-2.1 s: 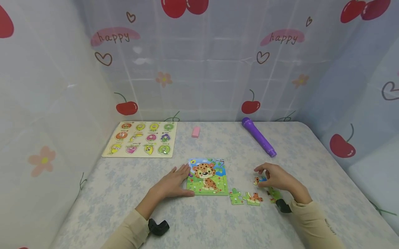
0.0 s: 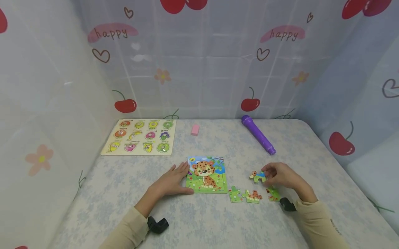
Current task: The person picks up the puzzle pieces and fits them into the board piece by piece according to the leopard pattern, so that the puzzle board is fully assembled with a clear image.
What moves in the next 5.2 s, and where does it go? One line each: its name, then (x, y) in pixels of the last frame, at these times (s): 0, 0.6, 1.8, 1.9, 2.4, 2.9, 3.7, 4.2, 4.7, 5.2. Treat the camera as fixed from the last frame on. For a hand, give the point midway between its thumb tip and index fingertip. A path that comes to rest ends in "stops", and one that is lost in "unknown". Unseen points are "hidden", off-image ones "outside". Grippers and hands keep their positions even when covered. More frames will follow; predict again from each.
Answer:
blue and green puzzle piece: (258, 176) (238, 172) (218, 171) stops
right hand: (264, 179) (245, 174) (222, 173) (222, 173) (221, 174) (221, 173) (222, 172) (225, 172) (232, 182) (237, 195)

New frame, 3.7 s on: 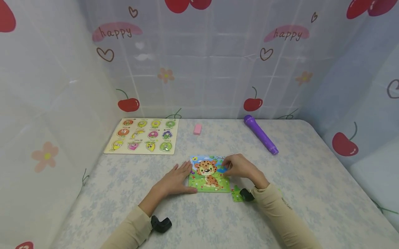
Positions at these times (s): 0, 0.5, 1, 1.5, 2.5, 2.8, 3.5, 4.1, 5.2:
green grass puzzle piece: (237, 194) (237, 194) (237, 194) (237, 194) (232, 186) (218, 180) (199, 181) stops
right hand: (224, 172) (228, 172) (235, 182) (239, 194) (234, 187) (220, 181) (201, 181) (199, 181) (218, 181)

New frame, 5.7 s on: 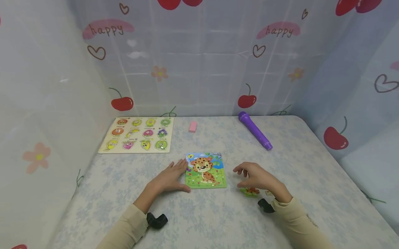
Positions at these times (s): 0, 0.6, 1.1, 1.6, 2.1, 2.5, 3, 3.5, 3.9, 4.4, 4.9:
leopard body puzzle piece: (251, 192) (250, 191) (251, 191) (250, 191) (250, 187) (233, 181) (209, 177) stops
right hand: (237, 179) (245, 183) (253, 193) (253, 193) (252, 189) (236, 183) (212, 179) stops

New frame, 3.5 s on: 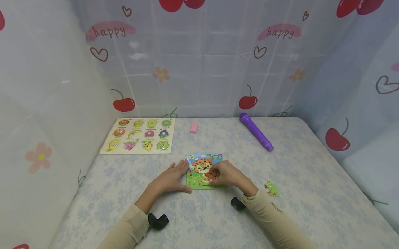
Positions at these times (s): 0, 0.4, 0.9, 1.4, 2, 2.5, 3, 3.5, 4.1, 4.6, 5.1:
green puzzle piece with leopard tail: (272, 189) (272, 189) (272, 189) (272, 189) (272, 189) (272, 189) (272, 189) (273, 188) (270, 187) (263, 184) (229, 178)
right hand: (211, 180) (210, 181) (211, 180) (212, 180) (233, 181) (255, 183) (265, 185) (271, 189) (270, 188) (262, 184) (231, 179)

